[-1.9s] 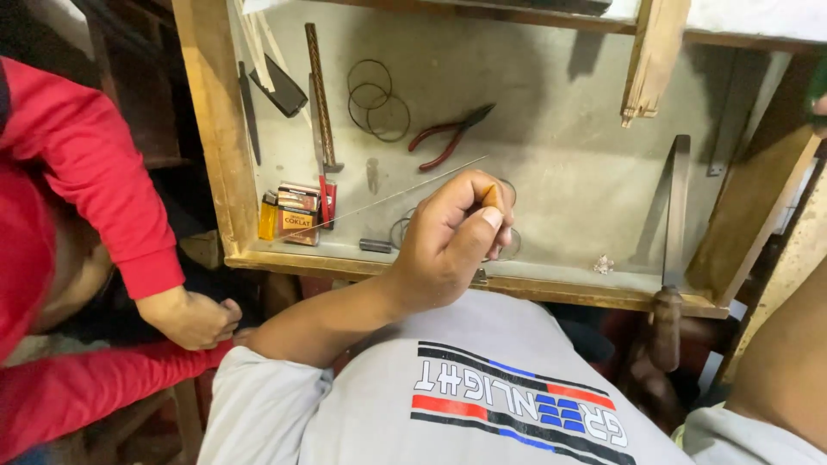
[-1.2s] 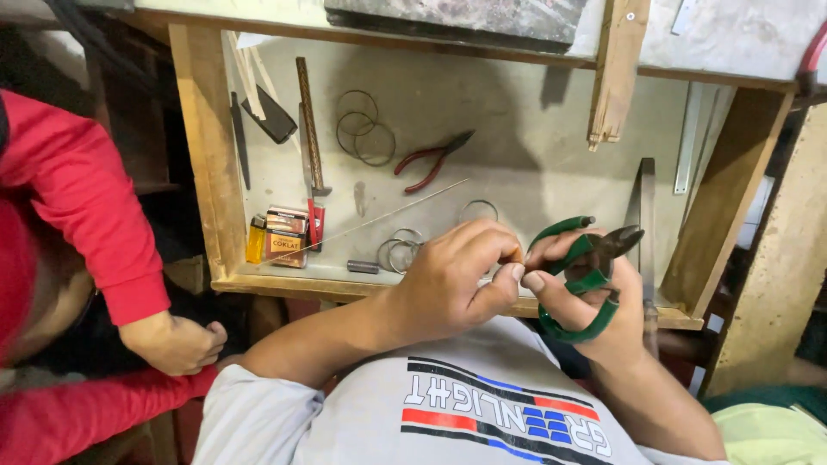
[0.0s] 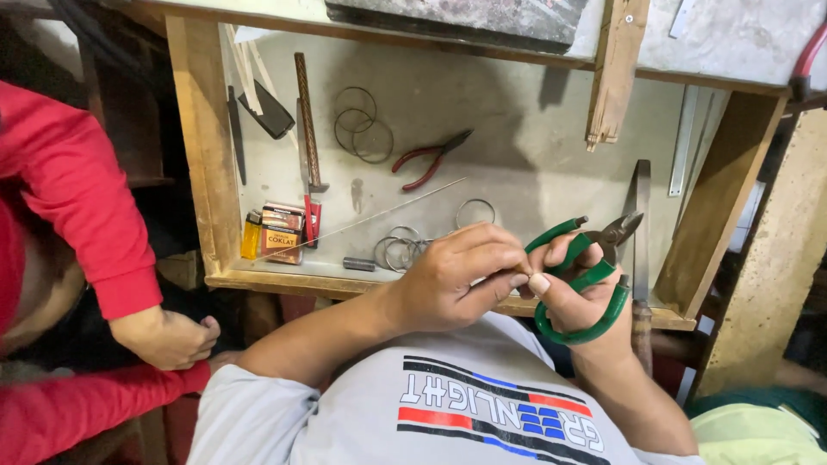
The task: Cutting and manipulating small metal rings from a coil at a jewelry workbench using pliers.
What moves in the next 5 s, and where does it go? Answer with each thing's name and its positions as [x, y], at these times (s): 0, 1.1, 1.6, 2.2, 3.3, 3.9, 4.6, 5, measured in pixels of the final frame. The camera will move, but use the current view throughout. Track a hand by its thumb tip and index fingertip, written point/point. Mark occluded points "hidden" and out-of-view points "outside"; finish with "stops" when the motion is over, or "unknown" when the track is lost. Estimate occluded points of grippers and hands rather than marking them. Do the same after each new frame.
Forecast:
green-handled cutters: [588, 265] [550, 337] [556, 341] [582, 294] [560, 352] stops
tiny metal ring piece: [531, 276] [514, 272] [516, 278] [523, 279] [522, 288] [518, 288] [522, 281] [521, 280]
left hand: [526, 274]/[532, 271] [499, 263]/[500, 269] [501, 267]/[507, 271] [505, 276]/[510, 271] [494, 275]/[502, 284] [496, 271]/[501, 278] [501, 276]/[507, 282] [503, 279]/[508, 281]
right hand: [531, 280]/[548, 266] [530, 351]/[523, 328] [535, 351]/[524, 334] [536, 311]/[537, 283] [531, 376]/[541, 342] [525, 372]/[551, 334] stops

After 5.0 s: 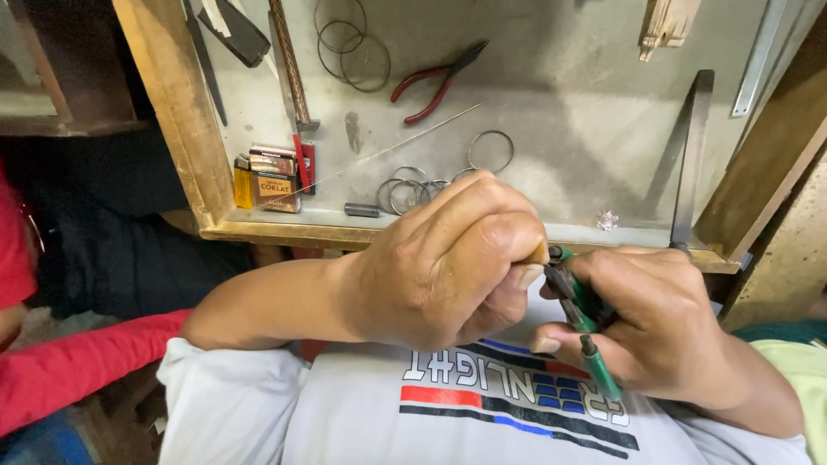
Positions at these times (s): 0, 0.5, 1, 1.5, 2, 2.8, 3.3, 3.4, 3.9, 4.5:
green-handled cutters: [581, 323] [583, 312] [600, 305] [607, 305] [609, 314] [608, 319] [607, 321] [607, 321] [608, 317] [656, 303]
tiny metal ring piece: [545, 265] [550, 260] [607, 242] [621, 240] [614, 253] [607, 256] [607, 257] [606, 257] [603, 255] [605, 270]
left hand: [521, 269]/[527, 259] [531, 257]/[533, 253] [591, 239]/[587, 231] [603, 232]/[611, 223] [595, 241]/[601, 236] [572, 233]/[581, 248] [587, 247]/[583, 249] [586, 245]/[583, 250] [584, 251]/[580, 249] [580, 275]/[595, 251]
right hand: [543, 345]/[576, 296] [543, 329]/[610, 306] [557, 305]/[605, 288] [561, 305]/[585, 280] [558, 315]/[597, 290] [566, 325]/[616, 307] [562, 327]/[609, 304] [562, 326]/[612, 303] [564, 318]/[616, 311] [592, 312]/[596, 284]

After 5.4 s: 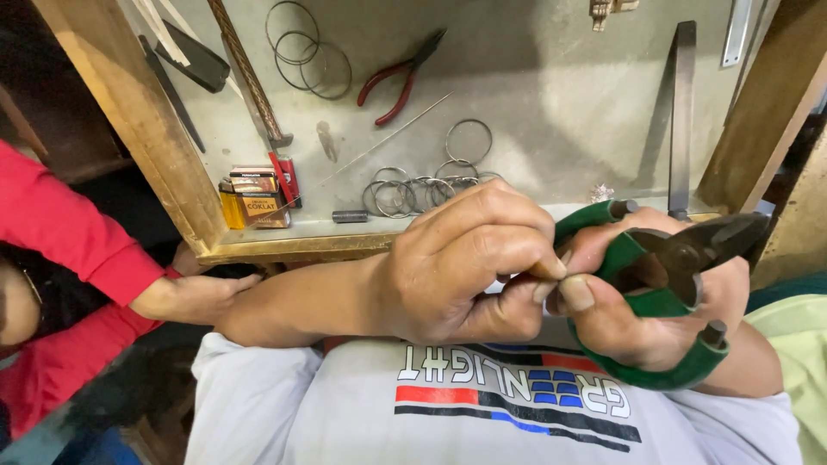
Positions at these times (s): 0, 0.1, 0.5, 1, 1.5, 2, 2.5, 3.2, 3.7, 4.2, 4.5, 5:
green-handled cutters: [653, 278] [656, 274] [653, 253] [641, 240] [616, 269] [590, 243] [592, 241] [588, 240] [588, 235] stops
tiny metal ring piece: [560, 282] [560, 282] [564, 275] [569, 270] [549, 262] [528, 236] [528, 231] [524, 225] [522, 221] [519, 215] stops
left hand: [543, 279]/[553, 258] [537, 268]/[549, 259] [531, 286]/[541, 250] [536, 305]/[554, 253] [525, 255]/[531, 254] [508, 224]/[503, 236] [507, 218]/[502, 232] [506, 217]/[497, 231] [504, 213]/[490, 227] [503, 206]/[491, 223] [503, 201]/[495, 220] [502, 201]/[494, 216]
right hand: [569, 280]/[570, 267] [568, 277]/[569, 268] [577, 266]/[566, 266] [572, 258]/[575, 270] [547, 264]/[558, 252] [607, 217]/[623, 248] [602, 223]/[631, 237] [613, 224]/[631, 246] [585, 216]/[630, 234] [605, 217]/[631, 232] [603, 210]/[628, 227] [593, 221]/[634, 230]

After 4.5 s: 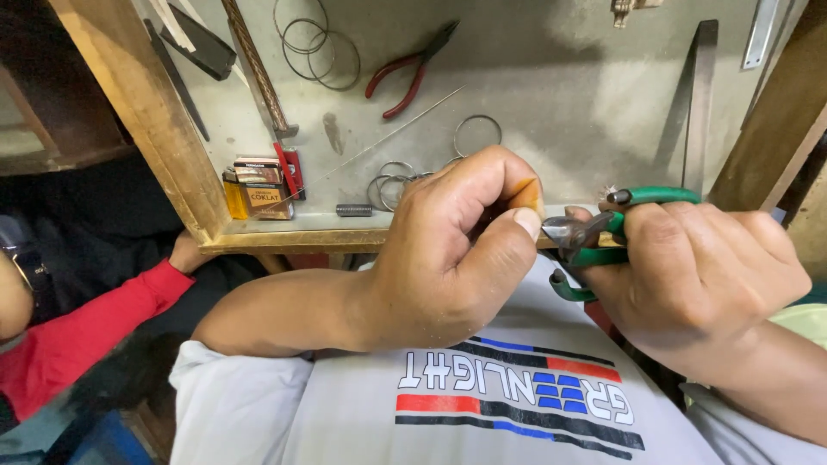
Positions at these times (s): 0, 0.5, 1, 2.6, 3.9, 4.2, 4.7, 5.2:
green-handled cutters: [602, 235] [603, 235] [600, 231] outside hidden hidden hidden hidden
large thin silver hoop: [477, 137] [477, 137] [477, 137] [477, 137] [477, 137] [477, 137] [504, 144] [526, 225]
tiny metal ring piece: [541, 223] [540, 223] [547, 210] hidden hidden hidden hidden [551, 253]
left hand: [525, 213]/[515, 231] [523, 212]/[513, 227] [528, 202]/[519, 218] [541, 201]/[516, 175] [413, 149]/[404, 147] [459, 157]/[462, 153] [482, 173]/[485, 170] [491, 227]/[502, 208]
right hand: [620, 217]/[645, 236] [610, 229]/[650, 239] [606, 218]/[642, 238] outside [577, 218]/[573, 235] [554, 206]/[551, 217] [564, 192]/[552, 200] [566, 248]/[566, 257]

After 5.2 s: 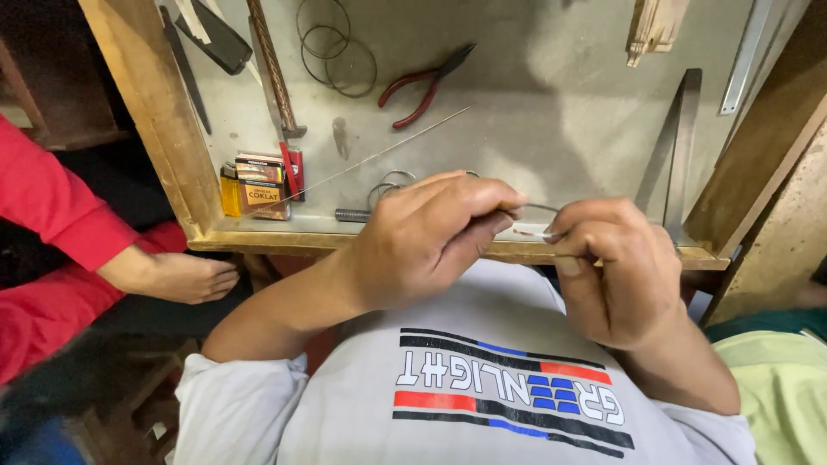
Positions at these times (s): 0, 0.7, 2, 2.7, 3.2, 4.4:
large thin silver hoop: [535, 221] [502, 294] [530, 330] [525, 315] [522, 284] [540, 338]
tiny metal ring piece: [553, 253] [550, 244] [545, 254] [521, 249] [523, 226] [546, 258]
left hand: [505, 218]/[517, 200] [521, 257]/[520, 242] [518, 288]/[520, 278] [505, 276]/[501, 274] [509, 248]/[502, 241] [515, 293]/[510, 287]
right hand: [568, 247]/[566, 258] [579, 246]/[575, 244] [570, 252]/[574, 247] [555, 238]/[548, 231] [551, 217]/[553, 217] [581, 256]/[581, 240]

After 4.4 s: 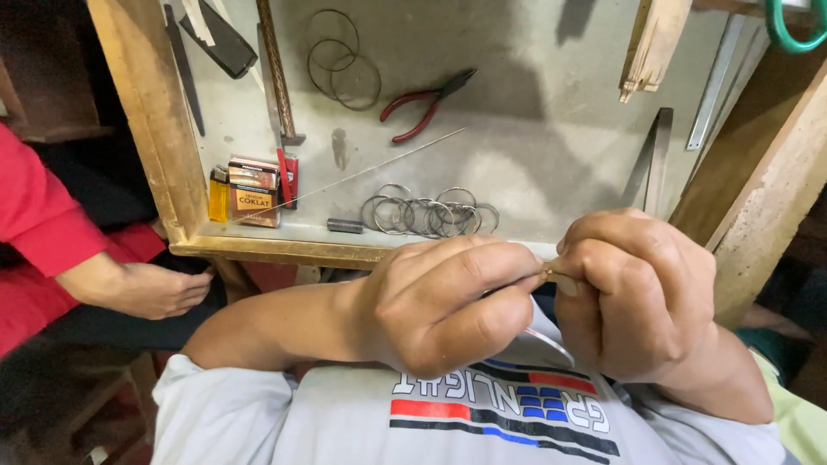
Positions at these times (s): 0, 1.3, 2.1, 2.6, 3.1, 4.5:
large thin silver hoop: [543, 344] [552, 359] [538, 335] [520, 302] [536, 327] [544, 361]
tiny metal ring piece: [548, 270] [560, 277] [555, 262] [540, 250] [540, 260] [546, 280]
left hand: [524, 301]/[517, 296] [537, 310]/[520, 303] [528, 302]/[527, 281] [522, 255]/[518, 245] [523, 287]/[517, 280] [523, 313]/[511, 307]
right hand: [578, 270]/[576, 256] [580, 281]/[582, 267] [584, 264]/[579, 247] [562, 242]/[556, 241] [567, 256]/[564, 253] [577, 285]/[575, 267]

